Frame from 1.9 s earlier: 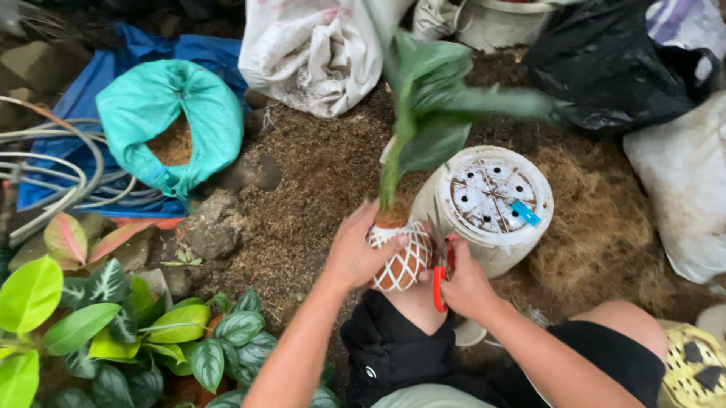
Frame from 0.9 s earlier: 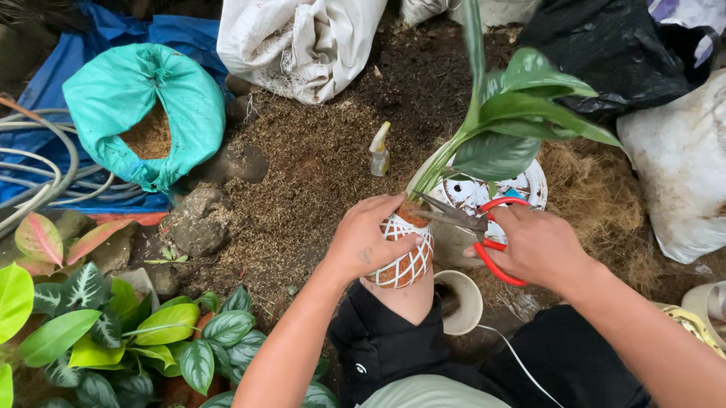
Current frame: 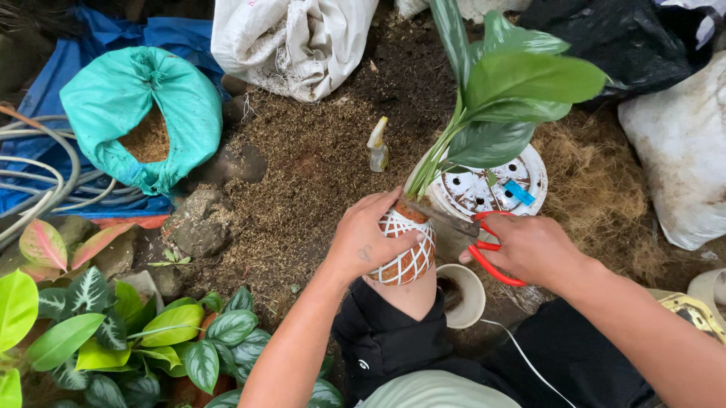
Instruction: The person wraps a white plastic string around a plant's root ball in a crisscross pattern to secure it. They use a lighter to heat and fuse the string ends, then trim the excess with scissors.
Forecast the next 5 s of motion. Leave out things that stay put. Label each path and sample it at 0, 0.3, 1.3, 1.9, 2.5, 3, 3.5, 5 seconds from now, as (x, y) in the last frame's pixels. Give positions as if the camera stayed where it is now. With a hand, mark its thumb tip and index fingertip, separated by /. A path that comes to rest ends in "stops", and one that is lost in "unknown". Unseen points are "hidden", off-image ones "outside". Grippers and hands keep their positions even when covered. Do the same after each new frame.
leafy plant with string-wrapped root ball: (403, 245) (404, 245) (410, 243) (389, 239) (397, 238) (394, 230) (397, 220) (412, 224)
red-handled scissors: (472, 232) (474, 238) (465, 224) (450, 231) (467, 214) (462, 197) (469, 211) (495, 231)
left hand: (416, 237)/(398, 186) (414, 237)/(398, 189) (435, 243)/(369, 161) (374, 194)/(350, 160) (372, 227)/(360, 199) (389, 235)/(351, 198) (416, 237)/(372, 188) (445, 248)/(407, 204)
right hand: (467, 261)/(495, 232) (464, 264)/(487, 229) (452, 258)/(489, 218) (439, 258)/(464, 218) (452, 217)/(435, 217) (447, 193)/(442, 201) (454, 219)/(452, 219) (486, 256)/(518, 226)

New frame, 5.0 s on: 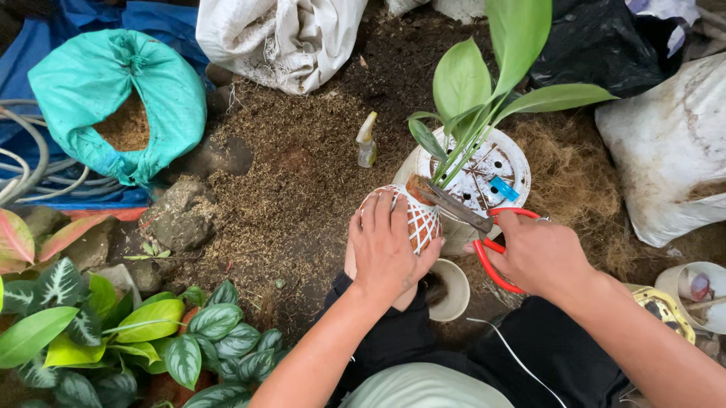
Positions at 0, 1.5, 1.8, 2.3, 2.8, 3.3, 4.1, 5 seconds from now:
leafy plant with string-wrapped root ball: (404, 219) (402, 220) (402, 219) (383, 221) (373, 215) (388, 219) (391, 222) (396, 222)
red-handled scissors: (484, 227) (466, 216) (466, 211) (460, 211) (463, 243) (467, 226) (473, 232) (471, 221)
left hand: (437, 242)/(400, 198) (441, 248)/(403, 205) (440, 244)/(401, 201) (380, 210)/(355, 175) (401, 227)/(353, 183) (428, 244)/(381, 199) (435, 244)/(389, 200) (438, 250)/(398, 204)
right hand: (475, 251)/(506, 222) (463, 242)/(494, 209) (463, 236)/(488, 200) (425, 220)/(437, 215) (445, 244)/(453, 234) (449, 253)/(489, 218) (456, 260)/(502, 229) (459, 255)/(501, 215)

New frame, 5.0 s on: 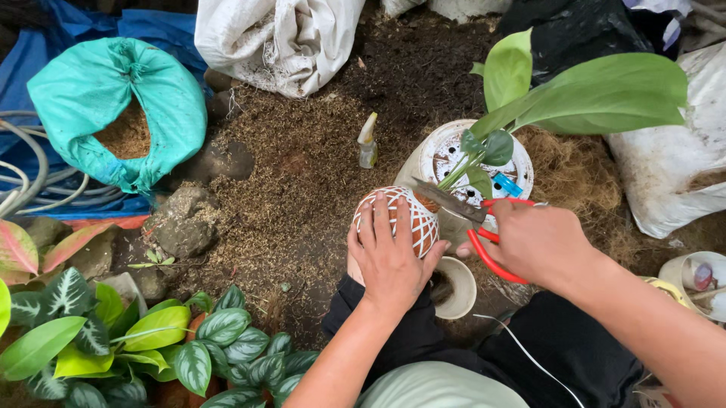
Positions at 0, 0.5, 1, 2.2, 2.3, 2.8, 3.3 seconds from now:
leafy plant with string-wrapped root ball: (400, 220) (399, 221) (389, 224) (373, 225) (373, 228) (372, 228) (379, 216)
red-handled scissors: (475, 216) (475, 212) (475, 216) (428, 243) (447, 243) (471, 230) (458, 228)
left hand: (443, 246)/(402, 202) (443, 248)/(398, 202) (414, 249)/(366, 204) (363, 227)/(342, 187) (367, 230)/(344, 187) (359, 231)/(342, 189) (363, 201)/(344, 178)
right hand: (465, 250)/(505, 209) (461, 243)/(499, 203) (465, 251)/(496, 215) (411, 252)/(429, 216) (426, 253)/(441, 216) (453, 257)/(471, 221) (448, 251)/(472, 222)

